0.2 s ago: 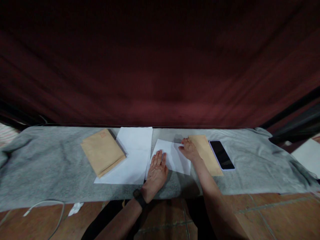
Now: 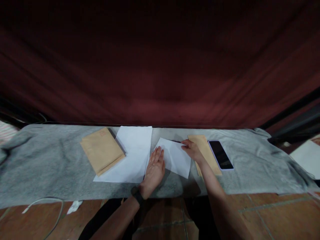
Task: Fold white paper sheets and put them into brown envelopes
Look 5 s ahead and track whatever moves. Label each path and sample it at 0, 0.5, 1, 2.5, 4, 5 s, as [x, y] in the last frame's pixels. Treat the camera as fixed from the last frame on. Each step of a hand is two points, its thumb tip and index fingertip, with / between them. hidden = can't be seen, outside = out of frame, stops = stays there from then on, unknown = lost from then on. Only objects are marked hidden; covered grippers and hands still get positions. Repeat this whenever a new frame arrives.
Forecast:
left hand: [163, 162]/[164, 150] [175, 176]/[178, 160] [167, 174]/[173, 165] [159, 179]/[167, 167] [170, 162]/[170, 152] [158, 146]/[159, 143]
right hand: [183, 147]/[181, 145] [186, 155]/[185, 155] [178, 163]/[175, 155] [191, 174]/[180, 169] [170, 187]/[169, 172] [178, 185]/[176, 171]

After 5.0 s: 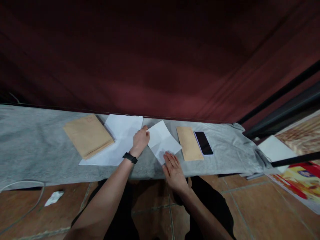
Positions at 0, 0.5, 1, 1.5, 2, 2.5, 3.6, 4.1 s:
left hand: [147, 133]/[149, 131] [147, 149]/[146, 144] [145, 150]/[144, 150] [160, 156]/[157, 145] [155, 154]/[153, 144] [159, 145]/[162, 136] [158, 149]/[160, 139] [153, 148]/[152, 139]
right hand: [164, 167]/[163, 155] [166, 156]/[166, 145] [160, 159]/[161, 149] [164, 159]/[166, 148] [169, 159]/[173, 149] [161, 143]/[161, 137] [159, 148]/[159, 138] [164, 149]/[167, 139]

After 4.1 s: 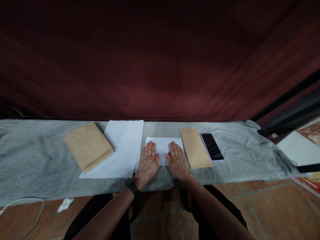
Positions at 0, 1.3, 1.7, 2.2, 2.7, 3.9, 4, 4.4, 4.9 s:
left hand: [156, 156]/[154, 145] [163, 166]/[159, 152] [163, 155]/[164, 144] [160, 150]/[159, 139] [156, 149]/[154, 139] [158, 154]/[156, 143] stops
right hand: [168, 156]/[170, 144] [170, 161]/[172, 150] [167, 152]/[167, 143] [166, 150]/[168, 141] [170, 151]/[174, 141] [169, 156]/[172, 145] [169, 156]/[172, 145] [171, 156]/[174, 146] [165, 163]/[167, 151]

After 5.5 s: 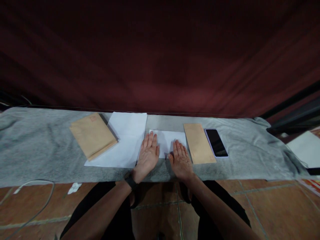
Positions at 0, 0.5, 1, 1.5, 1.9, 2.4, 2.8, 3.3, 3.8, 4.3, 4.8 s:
folded white paper sheet: [166, 144] [166, 144] [166, 144] [167, 143] [177, 132] [165, 145] [164, 148] stops
left hand: [159, 147]/[157, 136] [163, 158]/[163, 145] [157, 150]/[155, 139] [157, 144]/[153, 131] [153, 136]/[149, 128] [155, 147]/[147, 128] [153, 145]/[154, 130] [169, 159]/[169, 146] [162, 159]/[161, 145] [162, 164]/[166, 150] [162, 165]/[161, 151]
right hand: [170, 155]/[173, 143] [170, 161]/[173, 148] [172, 159]/[177, 147] [166, 159]/[173, 144] [188, 138]/[183, 137] [190, 143]/[190, 138] [170, 153]/[170, 143] [168, 160]/[166, 147] [173, 158]/[175, 146] [169, 163]/[170, 149] [170, 166]/[174, 151]

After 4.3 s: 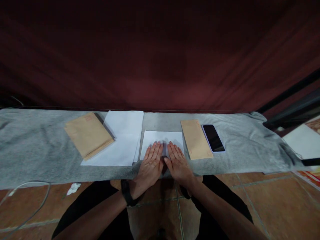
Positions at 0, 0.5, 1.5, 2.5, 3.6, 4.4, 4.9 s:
left hand: [159, 161]/[163, 147] [159, 162]/[158, 148] [161, 147]/[162, 137] [160, 148]/[161, 137] [162, 152]/[160, 141] [161, 153]/[161, 142] [162, 164]/[165, 150]
right hand: [166, 160]/[167, 146] [167, 163]/[171, 148] [163, 147]/[164, 139] [166, 150]/[168, 138] [172, 154]/[175, 142] [172, 162]/[176, 150] [162, 165]/[164, 151]

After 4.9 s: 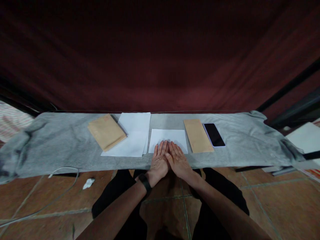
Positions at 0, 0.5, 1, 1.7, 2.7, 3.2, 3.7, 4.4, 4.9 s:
folded white paper sheet: [168, 141] [168, 141] [168, 141] [168, 141] [161, 135] [163, 129] [166, 132] [169, 135] [165, 141]
left hand: [167, 156]/[169, 145] [164, 155]/[162, 144] [168, 144]/[169, 134] [161, 139]/[158, 132] [154, 137]/[150, 136] [159, 135]/[156, 132] [161, 139]/[160, 139] [160, 141]/[160, 140] [158, 147]/[158, 144]
right hand: [168, 155]/[169, 145] [172, 160]/[175, 147] [169, 143]/[170, 136] [175, 137]/[176, 130] [177, 144]/[170, 132] [184, 133]/[175, 127] [181, 141]/[172, 134] [185, 128]/[186, 122] [173, 161]/[168, 150]

